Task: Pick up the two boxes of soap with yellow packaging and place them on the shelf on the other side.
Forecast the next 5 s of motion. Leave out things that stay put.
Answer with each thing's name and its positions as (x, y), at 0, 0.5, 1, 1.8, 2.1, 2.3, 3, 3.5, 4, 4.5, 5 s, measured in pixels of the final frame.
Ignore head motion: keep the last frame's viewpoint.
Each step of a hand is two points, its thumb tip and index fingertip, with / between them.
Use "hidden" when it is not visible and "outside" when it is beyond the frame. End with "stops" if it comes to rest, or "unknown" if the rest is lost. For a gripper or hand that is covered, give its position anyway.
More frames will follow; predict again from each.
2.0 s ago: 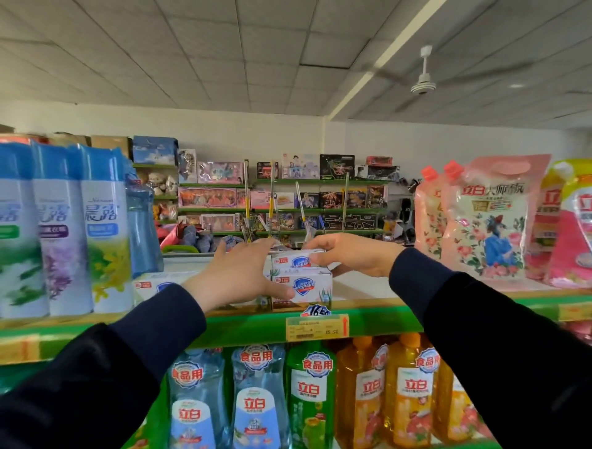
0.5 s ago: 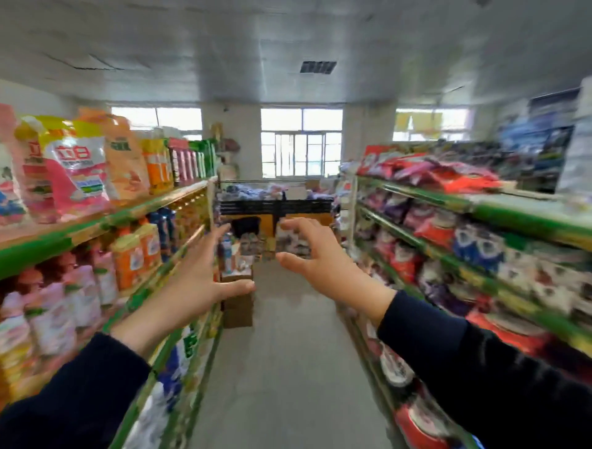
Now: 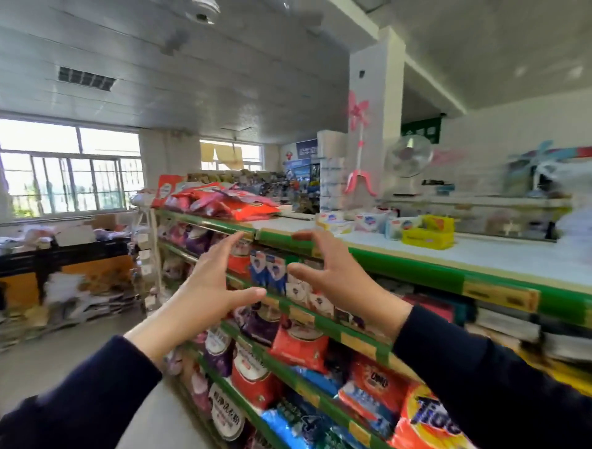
white and yellow Safeguard soap box: (329, 218) (329, 218) (329, 218) (304, 222) (302, 220) (303, 221) (228, 207) (18, 227) hidden hidden hidden
white and yellow Safeguard soap box: (338, 227) (338, 227) (338, 227) (332, 227) (330, 226) (329, 226) (262, 209) (100, 226) outside hidden hidden
left hand: (269, 289)/(244, 226) (311, 234)/(303, 199) (312, 215)/(312, 196) (297, 217)/(305, 212) (297, 219)/(305, 211) (298, 222)/(302, 216) (222, 207)/(224, 203) (6, 226)/(5, 219) unknown
right hand: (286, 260)/(293, 231) (334, 215)/(337, 202) (330, 209)/(335, 204) (307, 214)/(333, 218) (321, 205)/(341, 214) (331, 225)/(338, 219) (265, 206)/(267, 205) (109, 220)/(106, 220) outside unknown

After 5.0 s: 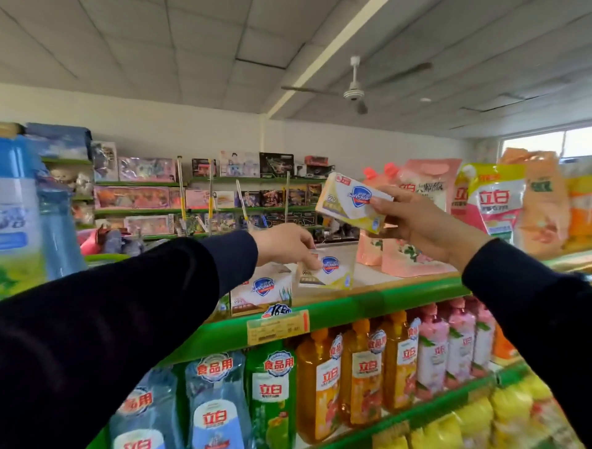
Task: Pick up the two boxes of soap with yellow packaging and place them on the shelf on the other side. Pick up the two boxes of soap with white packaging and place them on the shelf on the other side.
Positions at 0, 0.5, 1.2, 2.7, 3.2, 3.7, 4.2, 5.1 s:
white and yellow Safeguard soap box: (327, 269) (316, 281) stops
white and yellow Safeguard soap box: (354, 203) (315, 234) (305, 261) hidden hidden hidden hidden hidden
left hand: (323, 264)/(315, 255) (308, 276)/(303, 267) (291, 237)/(286, 248) unknown
right hand: (370, 204)/(359, 196) (322, 231)/(321, 227) (319, 245)/(309, 248) unknown

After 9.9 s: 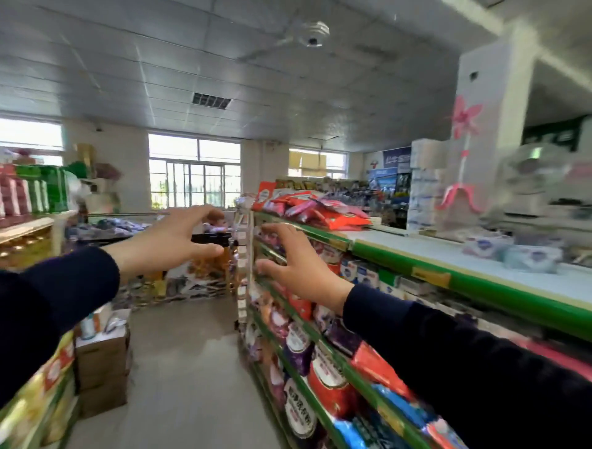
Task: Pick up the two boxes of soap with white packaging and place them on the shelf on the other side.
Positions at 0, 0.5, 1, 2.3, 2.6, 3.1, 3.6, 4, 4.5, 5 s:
white and pink Safeguard soap box: (487, 245) (488, 242) (488, 240) (395, 239) (272, 255) hidden hidden hidden hidden hidden
white and green Safeguard soap box: (533, 257) (532, 256) (532, 256) (425, 244) (336, 256) hidden hidden hidden hidden hidden
left hand: (228, 248)/(230, 217) (438, 241)/(433, 223) (482, 245)/(476, 227) (334, 241)/(332, 234) (209, 254)/(199, 240) unknown
right hand: (257, 258)/(264, 224) (467, 235)/(472, 216) (536, 258)/(542, 235) (411, 239)/(402, 241) (317, 245)/(303, 244) outside unknown

